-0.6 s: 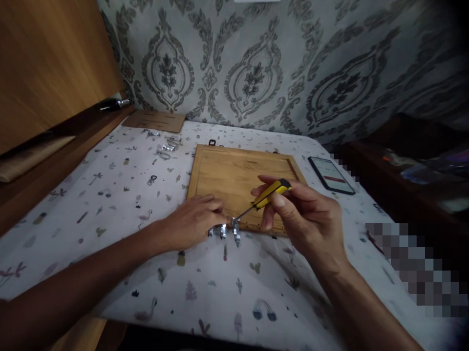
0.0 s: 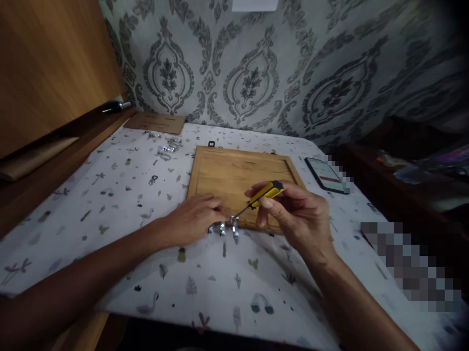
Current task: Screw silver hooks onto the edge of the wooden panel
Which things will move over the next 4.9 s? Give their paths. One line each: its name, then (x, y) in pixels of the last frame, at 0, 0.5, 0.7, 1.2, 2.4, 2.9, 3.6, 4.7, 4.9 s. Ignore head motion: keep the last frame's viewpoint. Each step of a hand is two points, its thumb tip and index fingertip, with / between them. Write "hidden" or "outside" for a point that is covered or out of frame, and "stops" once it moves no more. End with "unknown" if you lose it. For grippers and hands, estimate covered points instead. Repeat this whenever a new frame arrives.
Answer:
yellow and black screwdriver: (261, 196) (261, 195) (263, 197) (263, 197) (273, 194) (279, 193) (286, 198) (277, 200) (277, 202)
right hand: (256, 196)/(257, 199) (258, 198)/(253, 195) (256, 199)/(260, 201) (251, 200)/(256, 199) (262, 195)/(262, 194) (269, 192)/(270, 194) (277, 197)/(277, 202) (267, 204)/(266, 206) (265, 206)/(270, 210)

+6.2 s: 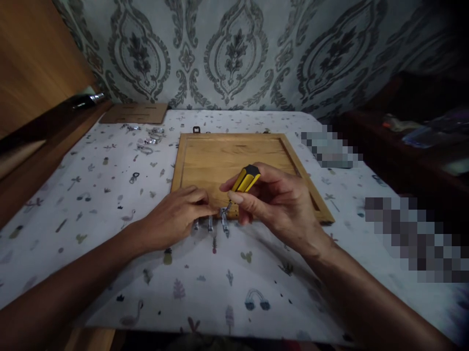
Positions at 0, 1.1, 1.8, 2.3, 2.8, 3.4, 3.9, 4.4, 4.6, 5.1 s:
yellow and black screwdriver: (242, 183) (260, 181) (252, 184) (257, 182) (254, 185) (254, 190) (250, 189) (251, 188) (252, 188) (263, 183)
right hand: (225, 197)/(231, 195) (249, 179)/(251, 178) (242, 187)/(239, 176) (247, 182)/(248, 177) (241, 187)/(243, 184) (237, 192)/(244, 191) (233, 195)/(236, 192) (237, 192)/(238, 188) (237, 193)/(241, 191) (249, 183)/(255, 184)

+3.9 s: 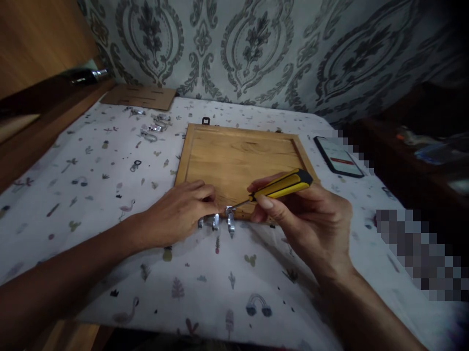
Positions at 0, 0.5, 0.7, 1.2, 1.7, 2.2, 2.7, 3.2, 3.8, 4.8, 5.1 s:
yellow and black screwdriver: (271, 190) (273, 189) (275, 190) (290, 185) (296, 185) (286, 188) (285, 194) (275, 197) (278, 192) (275, 194) (275, 195)
left hand: (204, 207)/(223, 216) (203, 207)/(222, 215) (206, 207)/(223, 216) (200, 206)/(224, 215) (200, 205)/(226, 213) (202, 204)/(226, 212) (203, 205)/(230, 213) (201, 206)/(228, 214) (233, 243)/(225, 218) (235, 228)/(224, 217) (233, 227)/(225, 216)
right hand: (250, 195)/(253, 192) (256, 193)/(256, 187) (256, 193)/(259, 192) (274, 184)/(279, 186) (279, 186)/(282, 195) (267, 190)/(275, 198) (262, 199)/(272, 204) (254, 204)/(261, 210) (260, 202)/(263, 203) (255, 199)/(260, 202) (254, 201)/(258, 202)

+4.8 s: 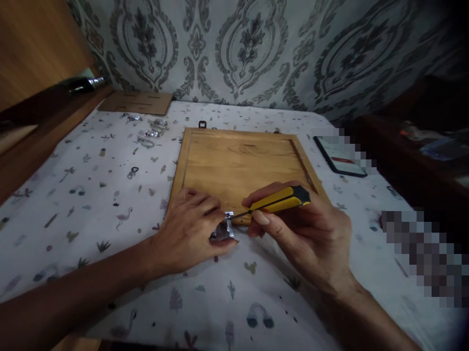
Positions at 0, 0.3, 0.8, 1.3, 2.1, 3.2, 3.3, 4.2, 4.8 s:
yellow and black screwdriver: (269, 203) (269, 204) (269, 203) (262, 203) (245, 216) (246, 216) (245, 216) (251, 211) (297, 190)
left hand: (233, 235)/(222, 223) (231, 233)/(223, 223) (229, 234)/(222, 223) (232, 237)/(221, 223) (232, 237)/(223, 221) (220, 228)/(222, 219) (223, 235)/(221, 219) (237, 234)/(222, 223) (234, 236)/(221, 224)
right hand: (248, 209)/(254, 211) (248, 210)/(252, 211) (248, 208)/(253, 210) (248, 196)/(261, 216) (230, 213)/(252, 231) (235, 213)/(259, 230) (234, 213)/(259, 231) (240, 205)/(260, 225) (280, 184)/(277, 193)

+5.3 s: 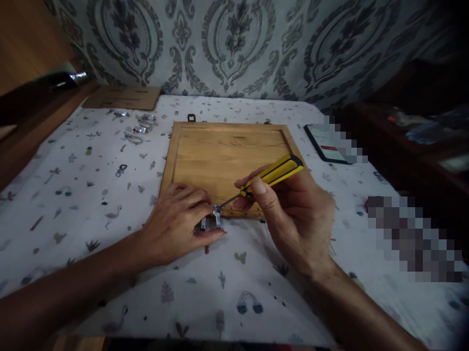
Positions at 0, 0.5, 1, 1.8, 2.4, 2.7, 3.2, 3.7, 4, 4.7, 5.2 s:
yellow and black screwdriver: (264, 179) (254, 194) (236, 177) (242, 183) (256, 178) (256, 178) (255, 181) (259, 178) (256, 178) (246, 185) (242, 186)
right hand: (248, 179)/(252, 187) (227, 195)/(242, 195) (219, 181)/(225, 181) (224, 191)/(235, 191) (235, 183)/(250, 192) (233, 187)/(249, 194) (229, 188)/(253, 196) (235, 181)/(257, 193) (235, 182)/(251, 192) (229, 194)/(232, 192) (227, 194)/(232, 188)

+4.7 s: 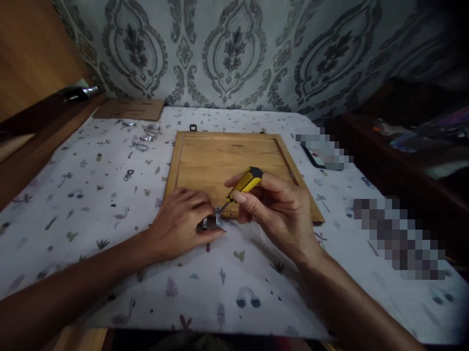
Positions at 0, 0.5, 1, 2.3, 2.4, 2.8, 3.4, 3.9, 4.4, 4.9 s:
yellow and black screwdriver: (242, 186) (238, 187) (257, 179) (241, 194) (243, 191) (254, 186) (247, 189) (244, 193) stops
right hand: (228, 193)/(230, 192) (226, 193)/(230, 189) (248, 178)/(254, 180) (222, 200)/(235, 203) (223, 196)/(237, 198) (235, 185)/(245, 193) (222, 202)/(237, 198) (224, 200)/(236, 201) (222, 199)/(231, 200) (224, 199)/(232, 203)

